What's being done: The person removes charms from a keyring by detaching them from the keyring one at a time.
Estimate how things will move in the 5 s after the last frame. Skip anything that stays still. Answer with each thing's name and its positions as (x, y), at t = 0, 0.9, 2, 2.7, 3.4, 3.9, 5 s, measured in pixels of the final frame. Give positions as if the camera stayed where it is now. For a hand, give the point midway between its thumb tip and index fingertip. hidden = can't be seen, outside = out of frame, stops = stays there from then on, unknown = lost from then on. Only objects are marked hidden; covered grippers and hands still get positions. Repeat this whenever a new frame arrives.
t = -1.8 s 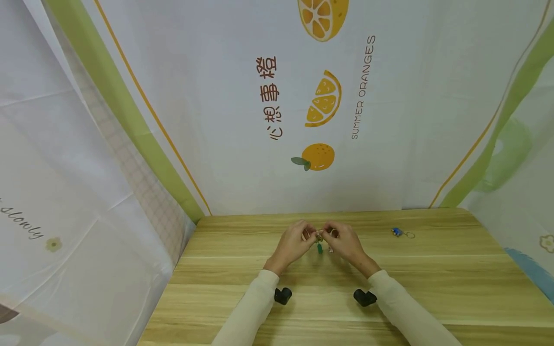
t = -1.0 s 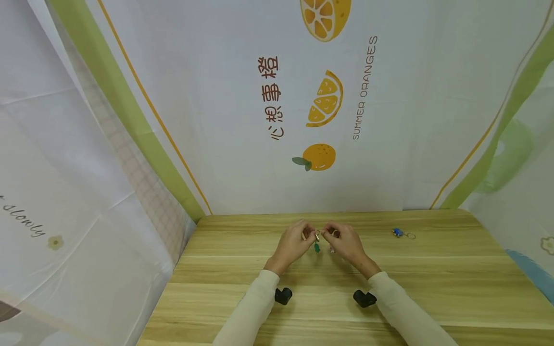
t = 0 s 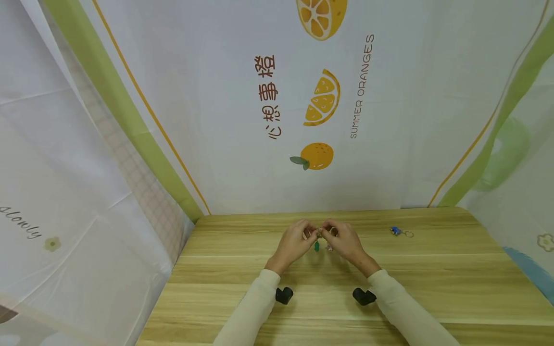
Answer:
pale blue and pink charm keychain: (330, 247) (335, 242) (342, 235) (351, 228) (363, 224) (366, 221) (382, 217)
right hand: (315, 232) (322, 227) (332, 221) (347, 218) (359, 214) (364, 212) (381, 208)

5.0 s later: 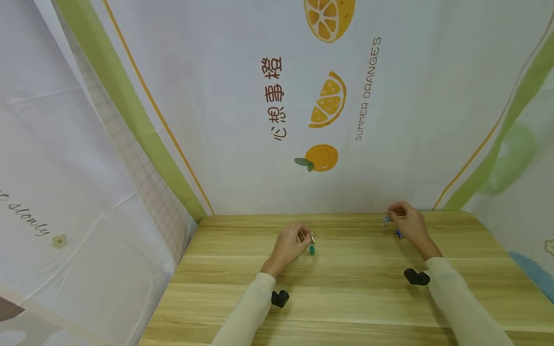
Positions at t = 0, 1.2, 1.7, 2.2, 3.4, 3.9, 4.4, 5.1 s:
pale blue and pink charm keychain: (386, 219) (399, 222) (403, 224) stops
right hand: (386, 211) (401, 214) (406, 215) (410, 222) (417, 227) (394, 221) (342, 227) (315, 242)

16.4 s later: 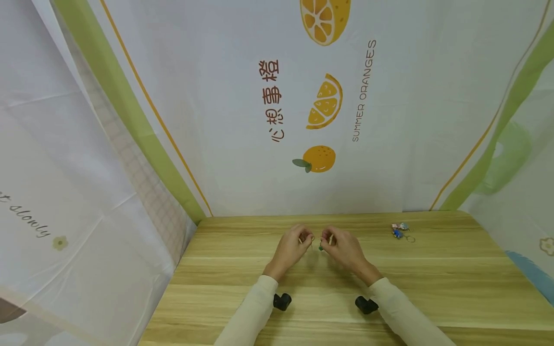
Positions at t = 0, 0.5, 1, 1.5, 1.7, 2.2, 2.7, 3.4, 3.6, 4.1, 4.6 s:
green charm keychain: (321, 247) (325, 243) (335, 240) (350, 238) (356, 238) (370, 236) (383, 236) (394, 240) (398, 239) (402, 240) (404, 242)
metal keyring with key: (313, 242) (310, 241) (309, 242) (307, 240) (305, 241) (301, 240) (295, 239) (286, 241) (285, 242) stops
left hand: (310, 237) (309, 236) (308, 235) (305, 234) (303, 234) (298, 232) (291, 231) (279, 233) (277, 235) (275, 239) (274, 241)
right hand: (318, 242) (325, 237) (335, 234) (348, 229) (354, 229) (369, 226) (382, 226) (400, 233) (405, 233) (414, 238) (422, 244)

